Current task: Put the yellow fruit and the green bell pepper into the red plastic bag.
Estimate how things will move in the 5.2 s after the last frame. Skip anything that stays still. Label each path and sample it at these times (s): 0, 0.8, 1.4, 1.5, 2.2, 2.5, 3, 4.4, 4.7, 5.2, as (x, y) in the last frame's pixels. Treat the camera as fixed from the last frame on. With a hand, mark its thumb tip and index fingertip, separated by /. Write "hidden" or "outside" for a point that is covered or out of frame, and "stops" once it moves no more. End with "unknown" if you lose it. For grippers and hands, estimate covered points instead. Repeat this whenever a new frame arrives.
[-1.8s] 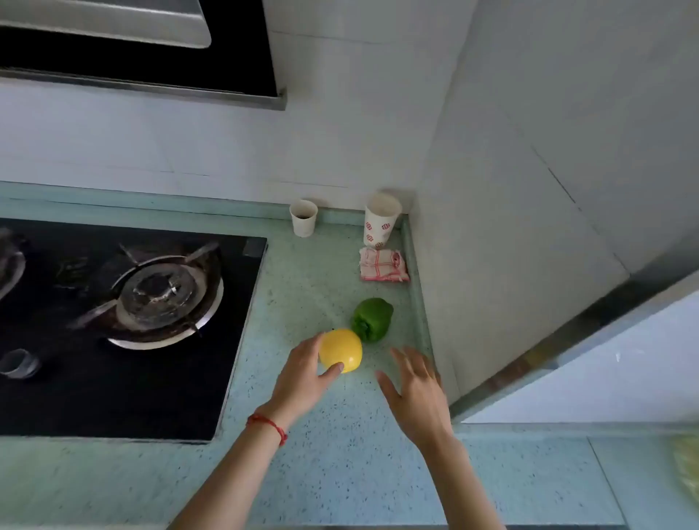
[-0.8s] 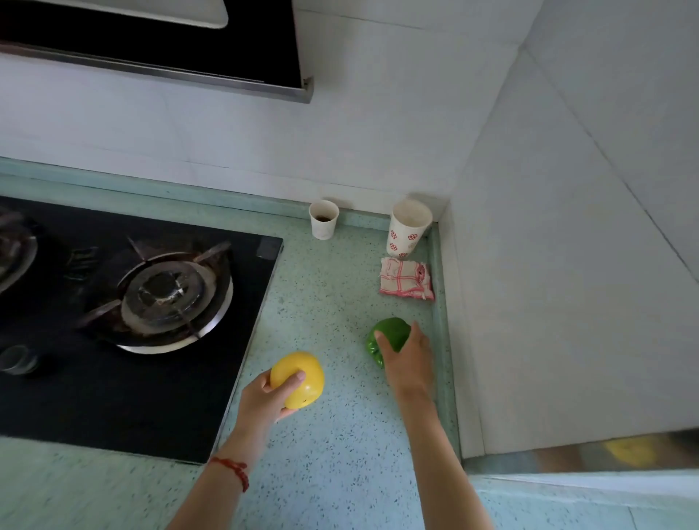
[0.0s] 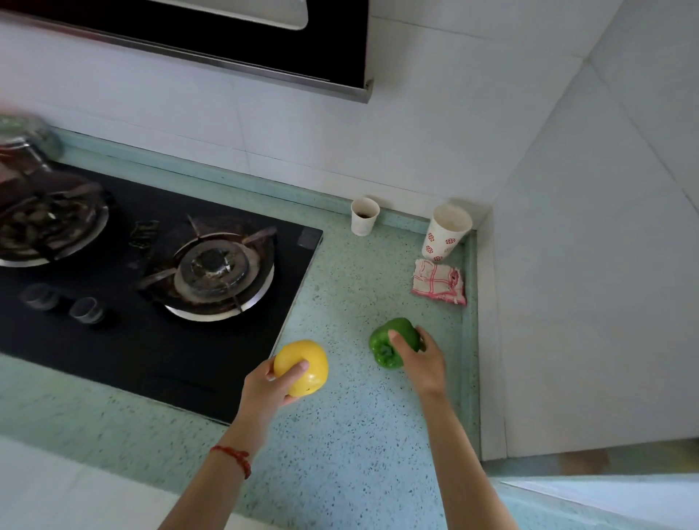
yellow fruit: (301, 367) (88, 488) outside outside outside outside outside outside outside outside
green bell pepper: (394, 342) (201, 409) outside outside outside outside outside outside outside outside
left hand: (305, 361)/(291, 354) (78, 487)/(74, 480) outside outside outside outside outside outside outside outside
right hand: (389, 332)/(414, 322) (184, 408)/(209, 372) outside outside outside outside outside outside outside outside

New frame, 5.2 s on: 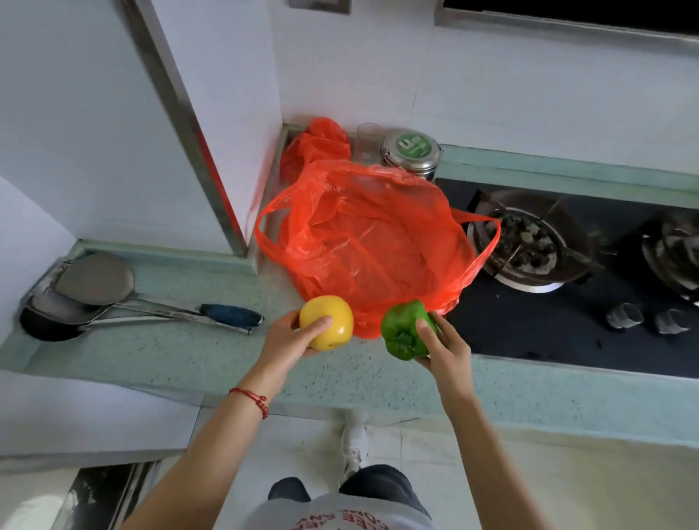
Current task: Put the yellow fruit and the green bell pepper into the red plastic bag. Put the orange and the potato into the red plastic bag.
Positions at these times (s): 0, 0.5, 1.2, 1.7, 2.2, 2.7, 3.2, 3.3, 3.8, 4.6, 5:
yellow fruit: (327, 322) (356, 244) (368, 206) (370, 203) (364, 208) (359, 210) (359, 210) (359, 210) hidden hidden hidden
green bell pepper: (407, 330) (414, 252) (407, 211) (406, 211) (402, 214) (402, 214) (402, 214) (402, 214) hidden hidden hidden
left hand: (328, 316)/(321, 310) (360, 237)/(351, 234) (375, 200)/(366, 199) (381, 195)/(369, 195) (370, 203)/(347, 203) (395, 250)/(388, 228) (501, 327)/(496, 305) (534, 358)/(528, 333) outside outside outside
right hand: (418, 322)/(427, 307) (421, 236)/(431, 233) (401, 201)/(427, 195) (398, 201)/(427, 194) (409, 211)/(429, 206) (440, 262)/(463, 250) (546, 378)/(581, 378) (579, 418)/(610, 423) outside outside outside

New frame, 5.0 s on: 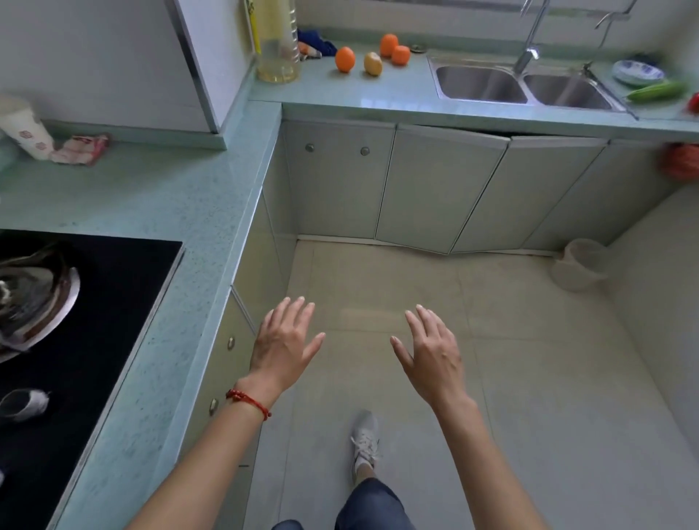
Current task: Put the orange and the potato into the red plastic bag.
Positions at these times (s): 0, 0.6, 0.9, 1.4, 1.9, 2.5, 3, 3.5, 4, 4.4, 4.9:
orange: (345, 59) (345, 59) (345, 59) (345, 59) (345, 59) (345, 59) (344, 61) (337, 63) (331, 63) (326, 69) (294, 93)
potato: (372, 64) (372, 64) (372, 64) (372, 64) (372, 64) (372, 64) (372, 64) (371, 62) (365, 53) (353, 52) (309, 63)
left hand: (320, 335)/(304, 320) (364, 196)/(348, 194) (359, 146)/(347, 149) (352, 95)/(343, 84) (356, 66)/(347, 56) (349, 48)/(332, 53) (349, 51)/(338, 60) (340, 53)/(333, 62) (333, 53)/(326, 63) (327, 58)/(318, 71) (293, 82)/(286, 96)
right hand: (395, 337)/(408, 324) (419, 195)/(429, 191) (403, 148)/(412, 149) (394, 94)/(403, 97) (390, 61)/(397, 64) (377, 53)/(385, 53) (373, 52)/(381, 52) (366, 57)/(375, 61) (361, 47)/(364, 55) (351, 52)/(352, 52) (308, 65)/(310, 61)

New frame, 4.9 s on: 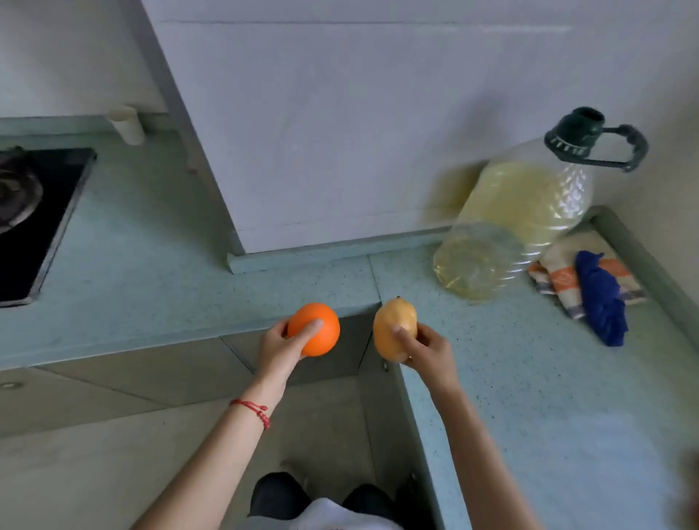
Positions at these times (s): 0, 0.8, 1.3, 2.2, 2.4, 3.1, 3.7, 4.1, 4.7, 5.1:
orange: (313, 329) (39, 423) outside outside outside outside outside outside outside outside
potato: (394, 329) (126, 335) (11, 411) outside outside outside outside outside outside outside
left hand: (322, 320)/(308, 316) (21, 416)/(17, 422) outside outside outside outside outside outside outside outside
right hand: (391, 327)/(397, 330) (106, 336)/(123, 336) outside/(5, 413) outside outside outside outside outside outside outside

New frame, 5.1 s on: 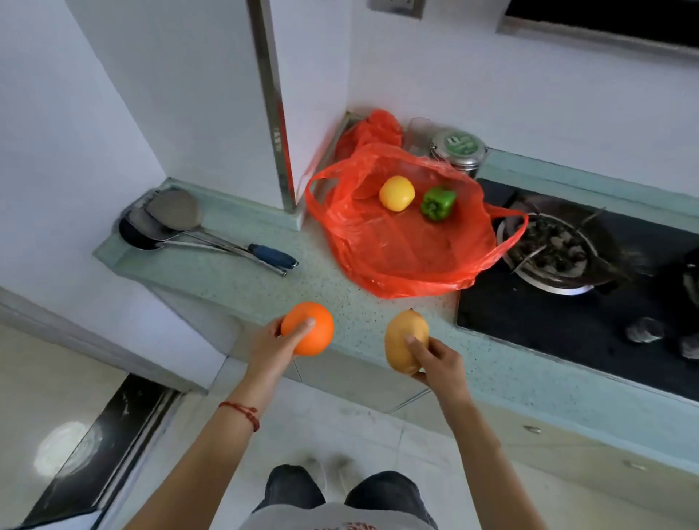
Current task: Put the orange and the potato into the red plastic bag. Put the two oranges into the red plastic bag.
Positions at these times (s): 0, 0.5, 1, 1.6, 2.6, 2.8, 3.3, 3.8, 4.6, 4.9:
orange: (308, 328) (360, 281) (391, 232) (401, 223) (412, 218) (411, 220) (411, 220) (411, 220) hidden hidden
potato: (406, 341) (444, 300) (450, 240) (441, 237) (443, 233) (443, 234) (443, 234) (443, 234) hidden hidden
left hand: (318, 316)/(303, 312) (376, 266)/(361, 270) (400, 218)/(391, 220) (410, 213)/(402, 214) (419, 204)/(402, 211) (410, 213)/(394, 207) (429, 253)/(423, 239) (497, 322)/(493, 303) outside outside
right hand: (404, 337)/(406, 347) (444, 295)/(447, 310) (451, 228)/(451, 246) (439, 218)/(456, 233) (442, 223)/(464, 231) (449, 227)/(468, 226) (481, 289)/(509, 288) (563, 406)/(598, 423) outside outside

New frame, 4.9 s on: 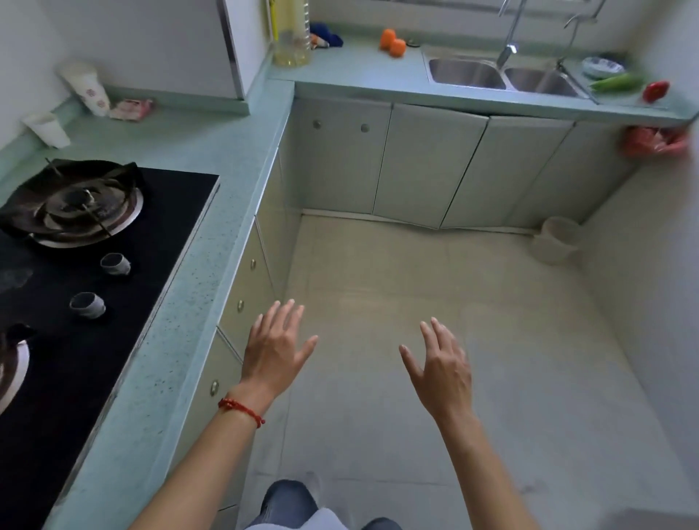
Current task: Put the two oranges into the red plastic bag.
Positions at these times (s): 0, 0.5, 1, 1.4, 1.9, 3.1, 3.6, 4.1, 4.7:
left hand: (314, 337)/(297, 320) (318, 263)/(304, 254) (354, 177)/(340, 177) (364, 131)/(352, 133) (366, 80)/(356, 82) (382, 37)/(375, 34) (387, 32)/(378, 33) (392, 38)/(383, 36) (378, 35)/(370, 37)
right hand: (404, 346)/(422, 334) (393, 274)/(410, 269) (415, 180)/(426, 180) (412, 135)/(421, 137) (405, 86)/(414, 90) (406, 40)/(413, 39) (398, 39)/(408, 40) (392, 46)/(402, 44) (392, 39)/(401, 39)

